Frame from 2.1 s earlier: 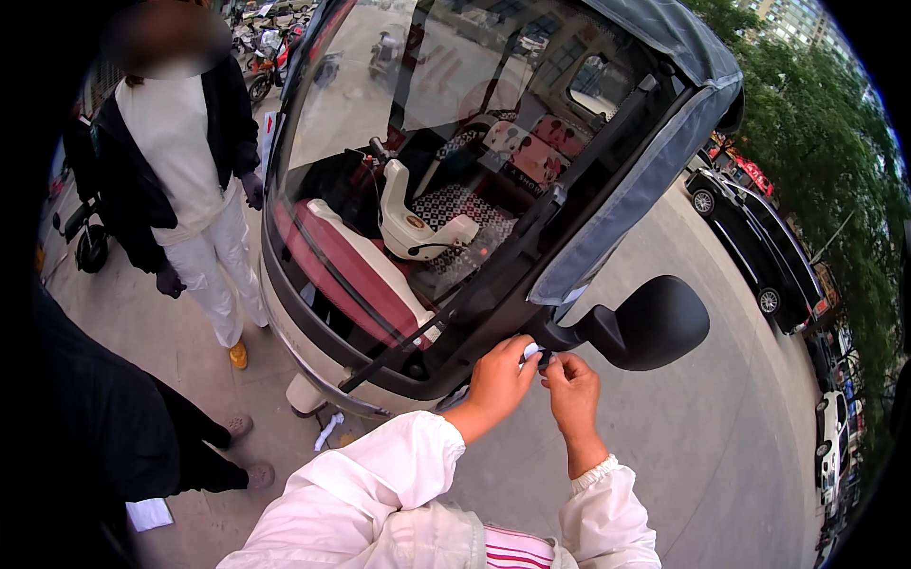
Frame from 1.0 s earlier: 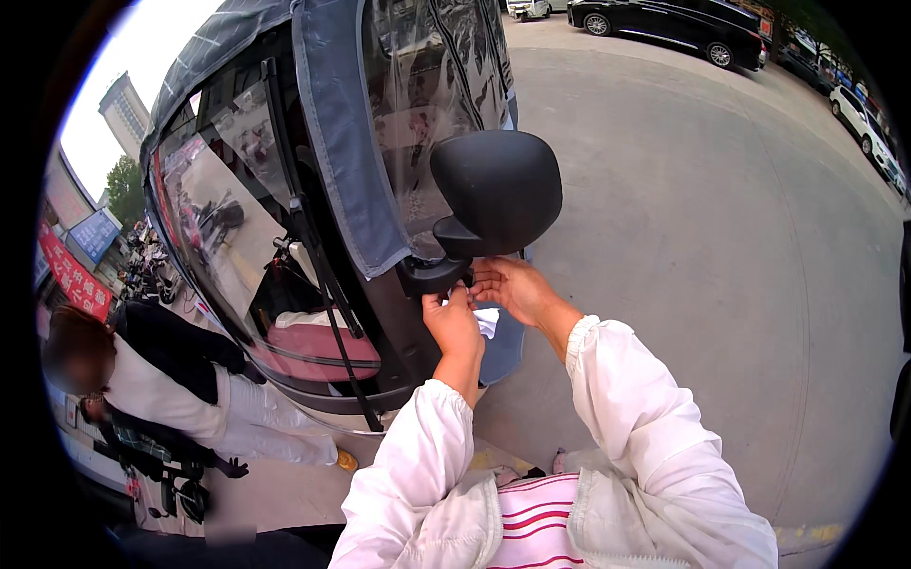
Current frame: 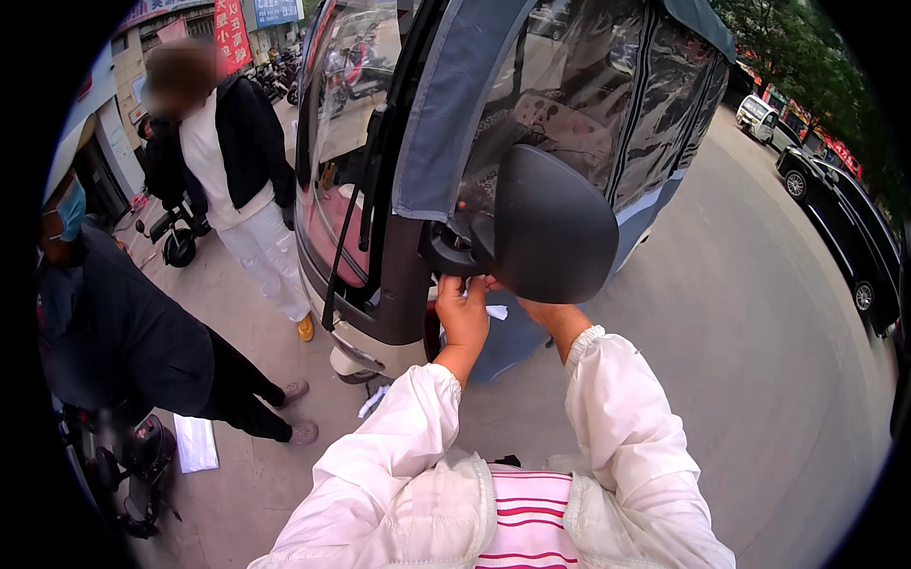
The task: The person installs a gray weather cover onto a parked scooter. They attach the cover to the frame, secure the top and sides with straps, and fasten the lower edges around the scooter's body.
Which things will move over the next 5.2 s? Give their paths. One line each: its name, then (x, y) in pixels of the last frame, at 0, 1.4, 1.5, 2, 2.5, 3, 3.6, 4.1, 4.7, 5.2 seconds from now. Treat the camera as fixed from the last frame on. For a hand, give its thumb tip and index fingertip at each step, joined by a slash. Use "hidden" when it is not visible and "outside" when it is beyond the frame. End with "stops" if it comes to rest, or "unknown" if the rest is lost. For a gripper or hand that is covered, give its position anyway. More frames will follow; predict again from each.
gray weather cover: (569, 128) (529, 99) (530, 100) (549, 97) (579, 89) (535, 113) (534, 113) (532, 127) (561, 108) (565, 108)
white backing paper strip: (495, 312) hidden hidden hidden hidden (500, 299) (507, 310) (502, 313) (496, 317) (479, 322)
left hand: (482, 275)/(479, 270) (483, 272)/(478, 268) (482, 272)/(477, 269) (483, 274)/(480, 277) (489, 273)/(482, 271) (476, 269)/(472, 268) (497, 270)/(489, 265) (495, 271)/(493, 267) (477, 275)/(473, 275) (456, 285)/(461, 281)
right hand: (505, 272)/(502, 268) (500, 270)/(488, 254) (500, 270)/(488, 254) (503, 275)/(494, 268) (510, 276)/(504, 269) (505, 272)/(499, 261) (505, 270)/(498, 257) (510, 272)/(505, 259) (493, 286)/(490, 277) (496, 283)/(493, 276)

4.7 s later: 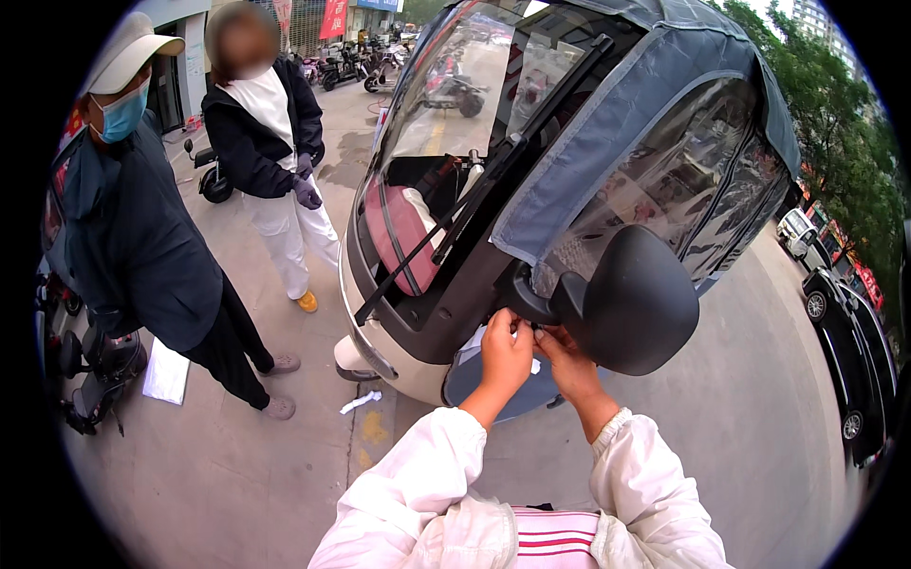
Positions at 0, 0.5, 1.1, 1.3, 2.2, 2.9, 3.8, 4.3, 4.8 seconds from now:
gray weather cover: (648, 192) (652, 193) (661, 176) (662, 184) (637, 203) (646, 214) (650, 190) (650, 190) (631, 194)
white backing paper strip: (532, 364) (515, 364) (530, 360) (511, 365) (484, 384) (493, 376) (518, 334) (541, 327) hidden
left hand: (527, 321)/(522, 319) (505, 324)/(509, 321) (518, 321)/(515, 321) (498, 327)/(501, 330) (501, 339)/(500, 345) (498, 328)/(504, 344) (520, 337)/(518, 328) (540, 327)/(537, 330) (550, 325)/(549, 324)
right hand: (537, 335)/(536, 326) (542, 333)/(540, 326) (541, 333)/(541, 321) (537, 332)/(540, 327) (521, 353)/(519, 344) (515, 348)/(511, 352) (534, 337)/(528, 337) (552, 340)/(549, 339) (556, 330)/(552, 331)

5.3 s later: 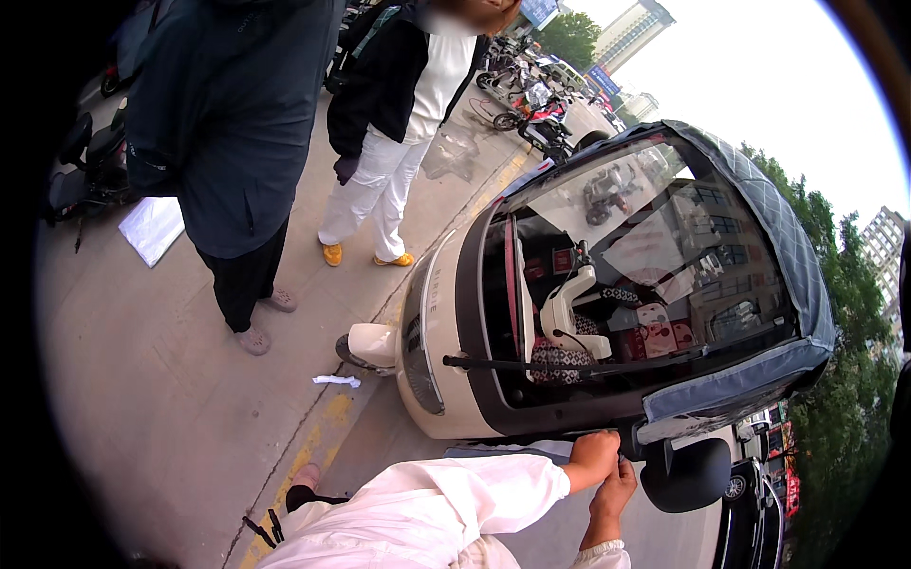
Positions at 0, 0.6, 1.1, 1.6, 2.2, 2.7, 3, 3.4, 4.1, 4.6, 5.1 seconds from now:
gray weather cover: (726, 398) (722, 399) (722, 396) (721, 399) (718, 402) (708, 391) (725, 388) (724, 389) (704, 406) (709, 404) (676, 417)
white backing paper strip: hidden (584, 459) (571, 455) (565, 472) (544, 454) (524, 443) (539, 455) (537, 452) (530, 454) (495, 443) (474, 454)
left hand: (612, 452)/(609, 446) (593, 444)/(587, 443) (583, 424)/(568, 446) (594, 441)/(582, 452) (553, 430)/(547, 442) (529, 410)/(532, 420) (549, 430)/(551, 427) (542, 432)/(541, 441) (551, 442)/(543, 448) (494, 433)/(489, 434) (473, 427)/(474, 427)
right hand: (615, 455)/(607, 459) (606, 457)/(603, 454) (604, 457)/(601, 453) (603, 456)/(599, 451) (606, 458)/(601, 459) (600, 457)/(593, 458) (603, 464)/(597, 459) (597, 473)/(585, 459) (567, 449)/(552, 452) (570, 453)/(554, 456) (574, 464)/(558, 465)

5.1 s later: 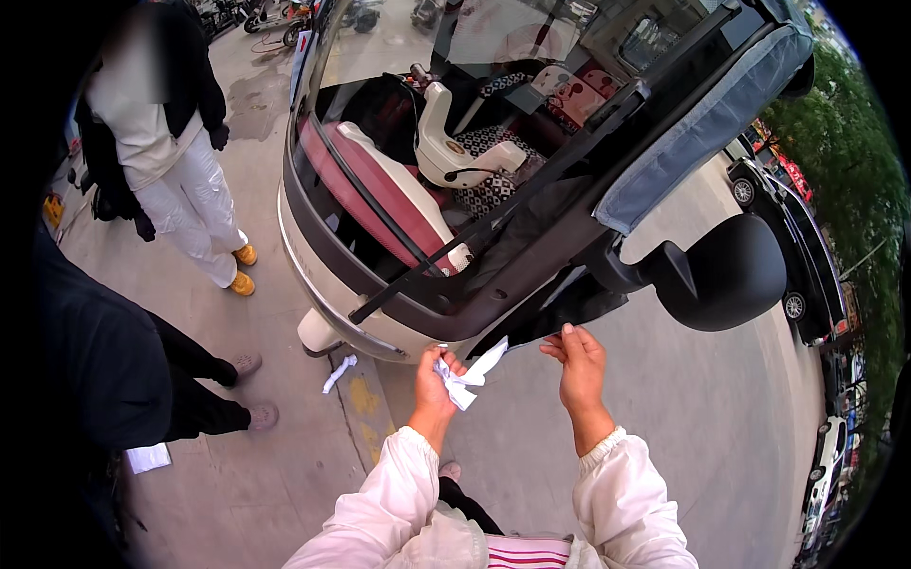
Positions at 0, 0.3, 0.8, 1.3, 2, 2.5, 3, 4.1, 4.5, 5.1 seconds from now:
gray weather cover: (655, 192) (592, 284) (567, 311) (547, 337) (527, 340) (517, 326) (518, 338) (514, 360) (519, 350) (530, 344)
white backing paper strip: (464, 377) (496, 361) (494, 362) (489, 355) (468, 377) (474, 369) (477, 375) (464, 375) (444, 389) (457, 394)
left hand: (441, 353)/(441, 352) (503, 366)/(499, 368) (500, 358)/(497, 364) (477, 359)/(472, 367) (470, 378)/(462, 374) (475, 371)/(479, 369) (476, 381)/(471, 381) (456, 378)/(450, 383) (439, 366)/(439, 375) (462, 367)/(459, 376)
right hand: (569, 323)/(552, 337) (570, 352)/(546, 342) (511, 356)/(515, 361) (551, 342)/(546, 349) (558, 347)/(551, 354) (577, 381)/(515, 345) (495, 365)/(501, 375) (526, 378)/(522, 386) (539, 383)/(532, 387) (483, 386)/(487, 383)

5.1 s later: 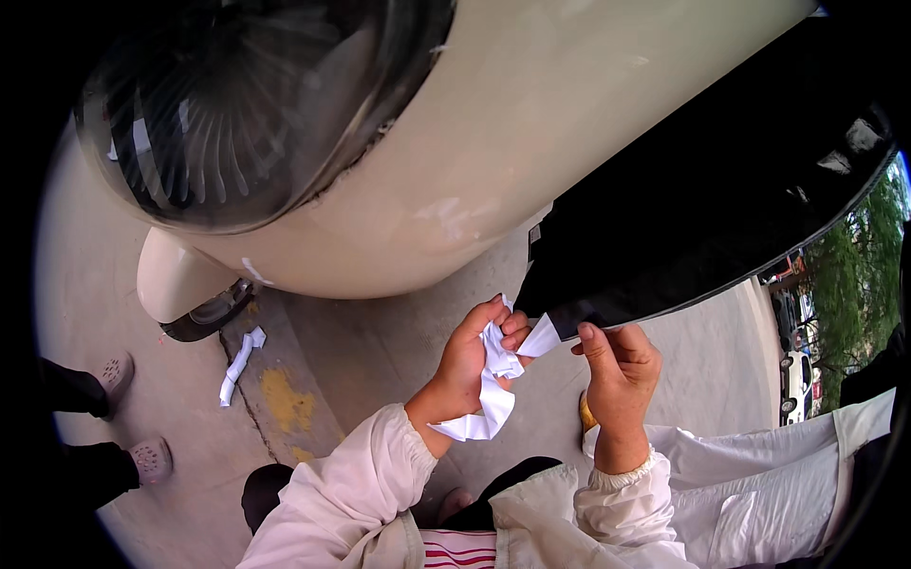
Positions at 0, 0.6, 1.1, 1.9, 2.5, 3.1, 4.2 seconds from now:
gray weather cover: (705, 192) (621, 252) (632, 263) (648, 304) (668, 282) (687, 253) (698, 260)
white backing paper strip: (498, 370) (479, 344) (406, 331) (425, 343) (432, 355) (429, 360) (436, 357)
left hand: (499, 294)/(491, 322) (481, 351)/(448, 348) (362, 351)/(359, 360) (519, 370)/(514, 339) (528, 364)/(524, 353) (532, 365)/(533, 362) (547, 356)/(544, 357)
right hand: (577, 331)/(582, 322) (651, 345)/(643, 338) (693, 381)/(689, 359) (704, 430)/(701, 400) (542, 380)/(555, 359) (578, 363)/(565, 362) (577, 373)/(563, 374)

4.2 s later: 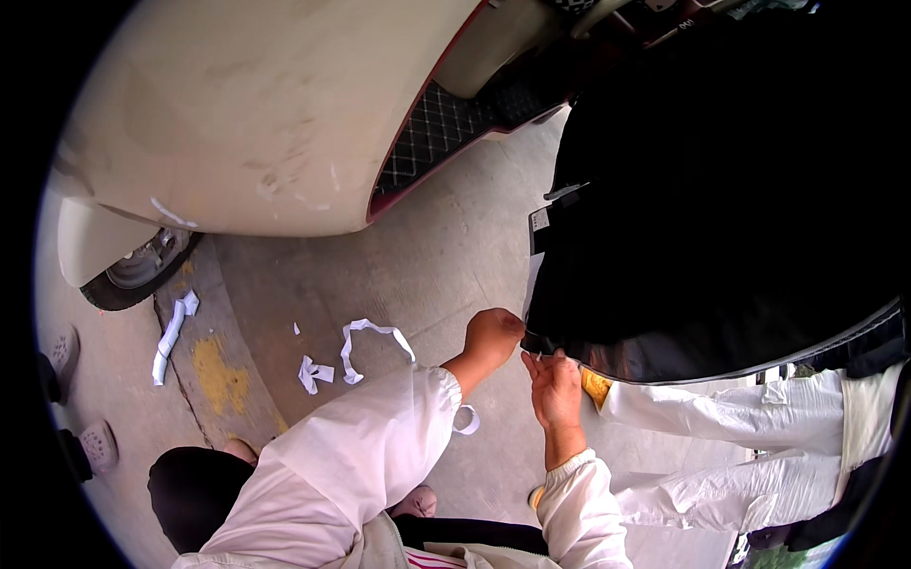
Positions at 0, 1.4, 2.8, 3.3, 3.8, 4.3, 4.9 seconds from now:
gray weather cover: (712, 213) (707, 209) (558, 134) (652, 112) (710, 152) (713, 161) (716, 141)
left hand: (523, 326)/(519, 328) (525, 328)/(524, 323) (506, 286)/(520, 284) (529, 304)/(543, 296) (534, 311)/(548, 291) (535, 320)/(546, 297) (536, 306)/(543, 293)
right hand: (561, 349)/(544, 350) (568, 350)/(552, 353) (503, 329)/(502, 314) (546, 307)/(550, 297) (550, 314)/(553, 308) (556, 315)/(556, 312) (551, 307)/(551, 309)

